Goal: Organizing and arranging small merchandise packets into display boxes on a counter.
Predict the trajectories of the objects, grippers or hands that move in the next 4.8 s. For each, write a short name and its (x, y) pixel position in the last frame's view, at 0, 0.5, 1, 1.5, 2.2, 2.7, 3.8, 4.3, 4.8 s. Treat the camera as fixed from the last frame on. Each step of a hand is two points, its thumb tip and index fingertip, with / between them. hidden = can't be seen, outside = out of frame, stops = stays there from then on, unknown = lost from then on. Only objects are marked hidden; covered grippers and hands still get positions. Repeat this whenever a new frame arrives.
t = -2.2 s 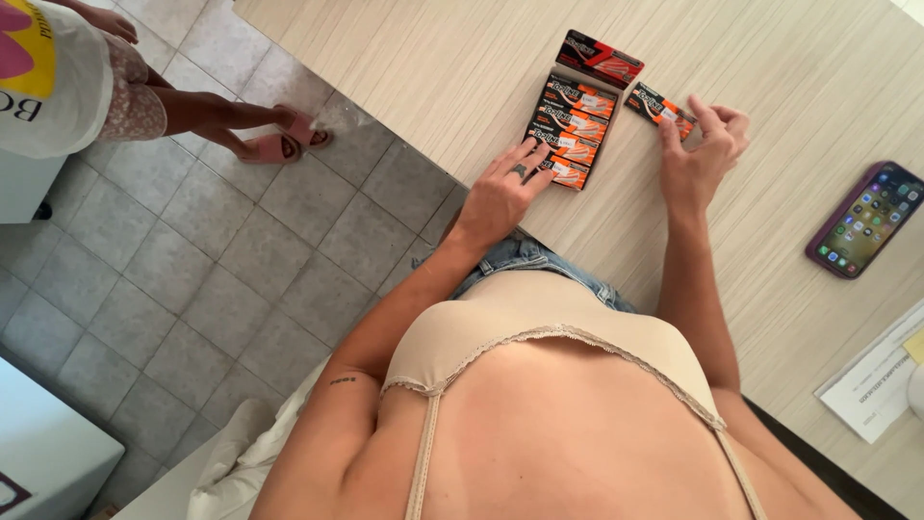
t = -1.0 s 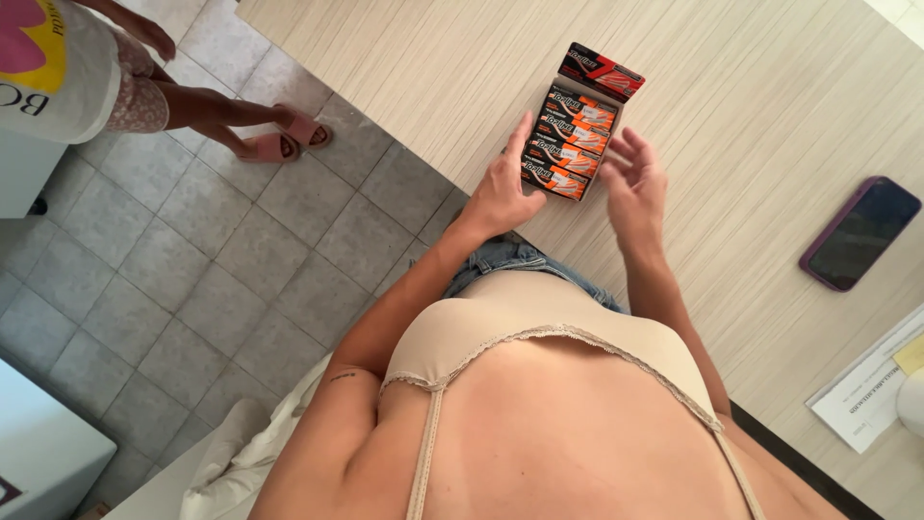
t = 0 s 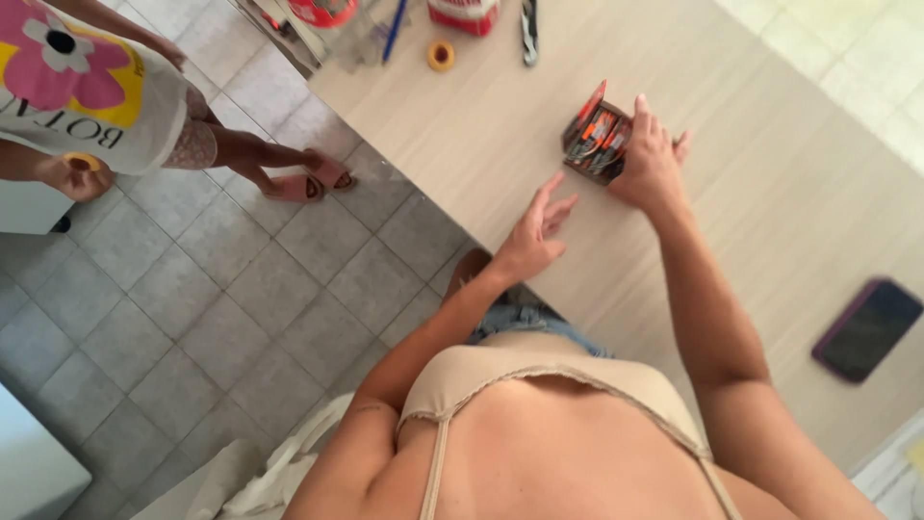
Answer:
orange and black gum display box: (598, 137) outside outside stops
green gum display box: hidden outside outside outside outside (639, 162) (626, 206) (612, 206) (612, 206)
green gum packet: hidden hidden hidden hidden hidden hidden (640, 268) (706, 246) (707, 247)
left hand: (555, 250)/(558, 177) (473, 170)/(479, 132) (483, 138)/(498, 102) (479, 126)/(495, 96) (482, 141)/(501, 114) (552, 171)/(586, 163) (622, 263)/(631, 257) (582, 230)/(592, 221) (589, 232)/(590, 226)
right hand: (612, 192)/(640, 98) outside outside outside outside (641, 212)/(669, 189) (641, 264)/(647, 249) (708, 251)/(715, 238) (712, 248)/(724, 236)

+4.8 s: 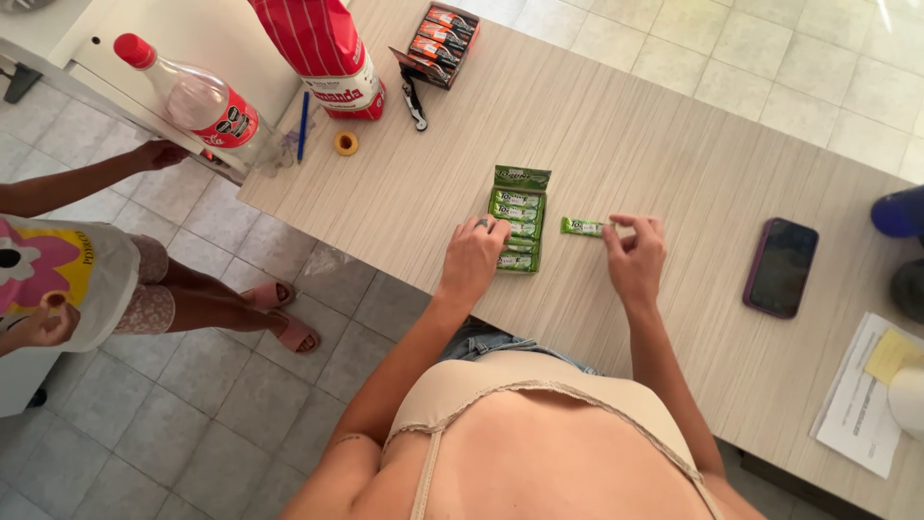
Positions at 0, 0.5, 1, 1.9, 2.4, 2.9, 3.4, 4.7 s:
green gum packet: hidden hidden hidden (544, 211) (589, 197) stops
left hand: (505, 248)/(502, 243) (519, 227)/(525, 216) (511, 228)/(513, 215) (539, 223)/(529, 209) (509, 243)/(511, 210) (508, 242)/(517, 220) (514, 205)/(516, 196) (498, 206)/(512, 200)
right hand: (605, 230)/(610, 218) (606, 211)/(610, 203) (604, 214)/(610, 203) (559, 211)/(561, 200) (605, 195)/(604, 189) (587, 218)/(587, 204) (594, 245)/(609, 243) (597, 257)/(604, 253)

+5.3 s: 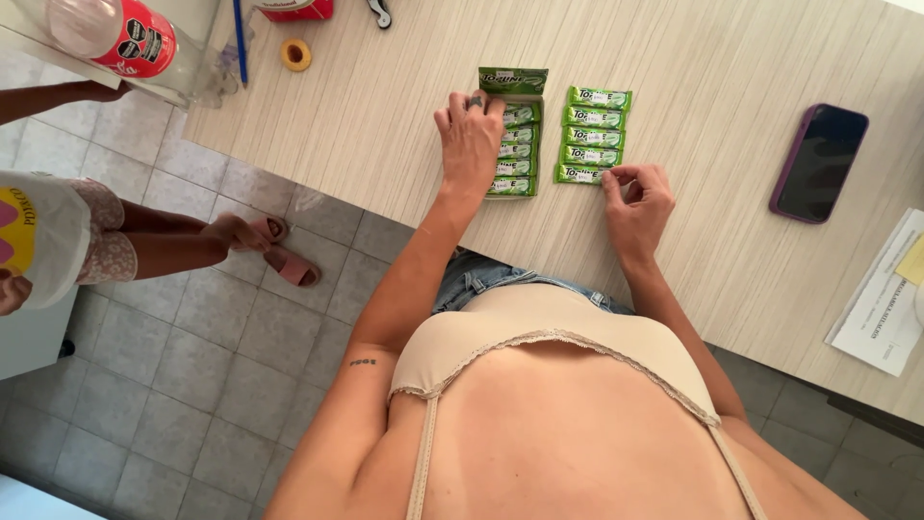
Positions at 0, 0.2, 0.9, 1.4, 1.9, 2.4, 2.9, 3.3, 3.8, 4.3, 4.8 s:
green gum packet: hidden hidden hidden hidden hidden hidden (538, 152) (594, 137) stops
left hand: (491, 125)/(497, 123) (497, 122)/(497, 115) (495, 141)/(501, 114) (494, 138)/(501, 116) (508, 157)/(513, 128) (497, 173)/(499, 157) (523, 160)/(519, 154) (495, 150)/(504, 132) (491, 150)/(500, 142) (519, 168)/(525, 145) (492, 176)/(504, 171)
right hand: (605, 173)/(608, 175) (599, 165)/(601, 168) (619, 89)/(628, 84) (621, 89)/(624, 87) (612, 113)/(624, 97) (614, 119)/(625, 111) (587, 133)/(597, 114) (619, 133)/(628, 123) (614, 135)/(623, 126) (600, 161)/(613, 136) (603, 166)/(618, 149)

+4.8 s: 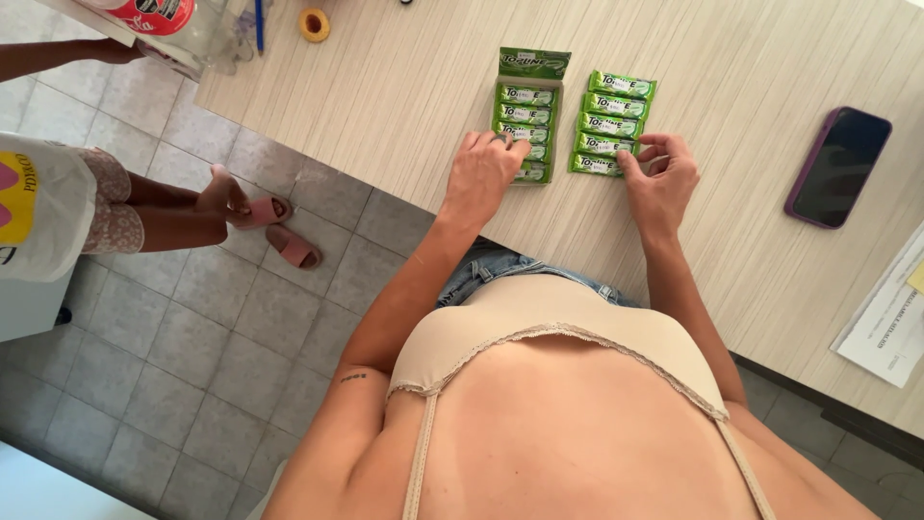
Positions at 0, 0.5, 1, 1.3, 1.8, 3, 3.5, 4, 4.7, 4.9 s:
green gum packet: hidden (584, 163) (602, 168) stops
green gum packet: hidden hidden hidden hidden hidden (533, 110) (581, 102) (612, 109) stops
green gum packet: hidden hidden hidden hidden hidden (529, 130) (528, 131) (527, 132) (615, 123) (611, 124)
left hand: (506, 160)/(519, 156) (555, 158)/(562, 140) (505, 145)/(515, 128) (507, 152)/(513, 136) (489, 139)/(513, 129) (501, 107)/(513, 109) (569, 103)/(559, 96) (505, 136)/(510, 127) (512, 151)/(522, 132) (503, 152)/(513, 140)
right hand: (621, 156)/(637, 139) (607, 160)/(615, 150) (640, 165)/(644, 158) (637, 163)/(647, 157) (647, 153)/(650, 157) (635, 80)/(639, 74) (601, 94)/(603, 83) (637, 108)/(653, 99) (631, 129)/(645, 113) (625, 133)/(639, 119)

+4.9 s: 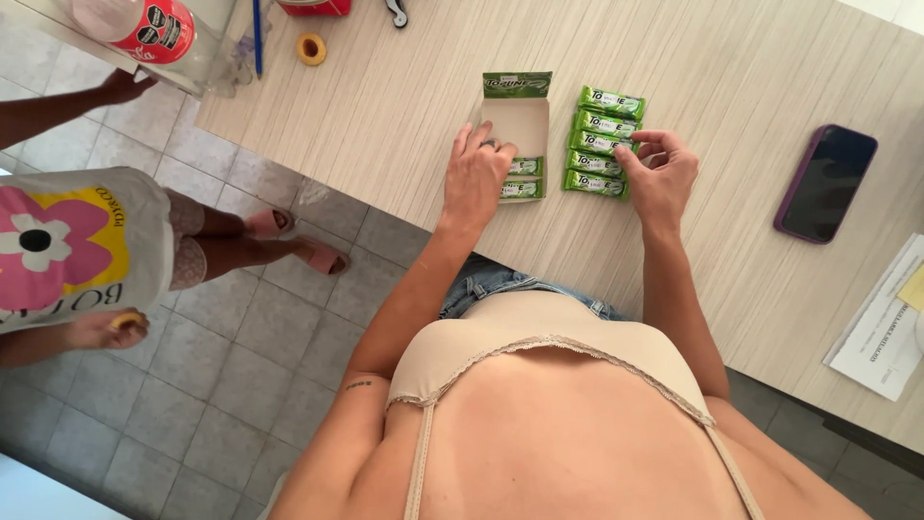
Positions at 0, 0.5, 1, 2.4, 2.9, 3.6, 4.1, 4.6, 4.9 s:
green gum packet: (612, 101) (612, 101) (612, 101) (605, 99) (515, 147) (514, 154) stops
green gum packet: (606, 124) (606, 124) (606, 124) (606, 124) (606, 124) (597, 125) (597, 121) (505, 126) (509, 136)
green gum packet: (521, 166) (553, 149) (551, 151) (511, 173) stops
left hand: (497, 169)/(507, 158) (531, 157)/(538, 140) (534, 144)/(531, 128) (490, 197)/(503, 176) (508, 200)/(508, 182) (518, 201)/(516, 163) stops
right hand: (616, 152)/(629, 138) (583, 151)/(603, 123) (573, 152)/(577, 141) (618, 105)/(620, 91) (527, 146)/(527, 139) (602, 131)/(603, 110) (604, 133)/(606, 116) (518, 123)/(515, 122) (516, 128)/(512, 127)

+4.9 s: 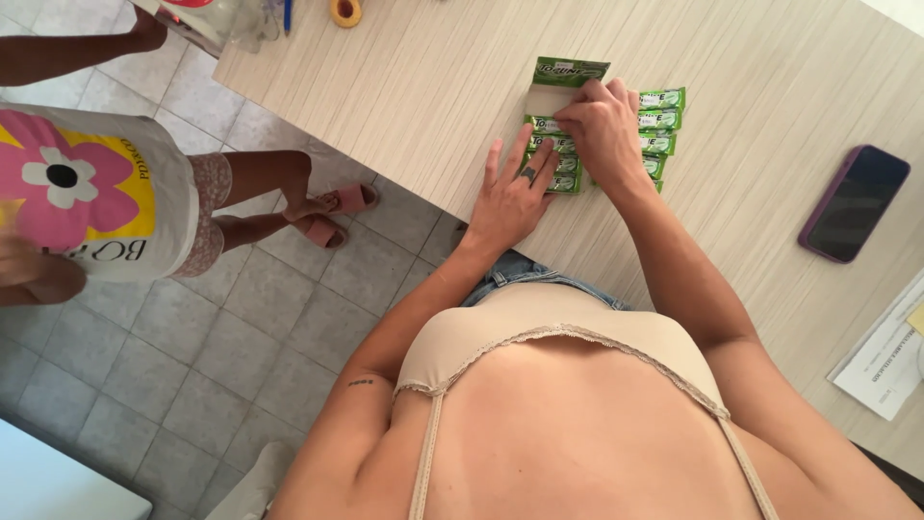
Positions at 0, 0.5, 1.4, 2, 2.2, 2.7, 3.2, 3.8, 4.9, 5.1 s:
green gum packet: hidden hidden hidden hidden hidden (655, 101) (655, 101) (655, 101) (649, 102) (623, 96)
green gum packet: (660, 100) (660, 100) (660, 100) (649, 99) (652, 100) (552, 180) stops
green gum packet: (658, 120) (658, 120) (658, 120) (658, 120) (658, 120) (658, 120) (639, 121) (622, 124) (554, 164) (554, 164)
green gum packet: (655, 143) (642, 136) (551, 103) (558, 107) stops
left hand: (553, 188)/(557, 153) (565, 197)/(560, 127) (567, 195)/(558, 128) (538, 200)/(535, 125) (527, 207)/(523, 142) (533, 196)/(538, 157) (539, 190)/(541, 186) (536, 186)/(543, 188) (532, 190)/(535, 184) (531, 193)/(533, 184)
right hand: (558, 117)/(554, 115) (637, 146)/(640, 120) (550, 101)/(554, 108) (653, 108)/(657, 86) (652, 103)/(661, 89) (556, 181)/(559, 171) (617, 133)/(623, 121) (611, 136)/(619, 129) (664, 103)/(672, 98) (633, 108)/(638, 102)

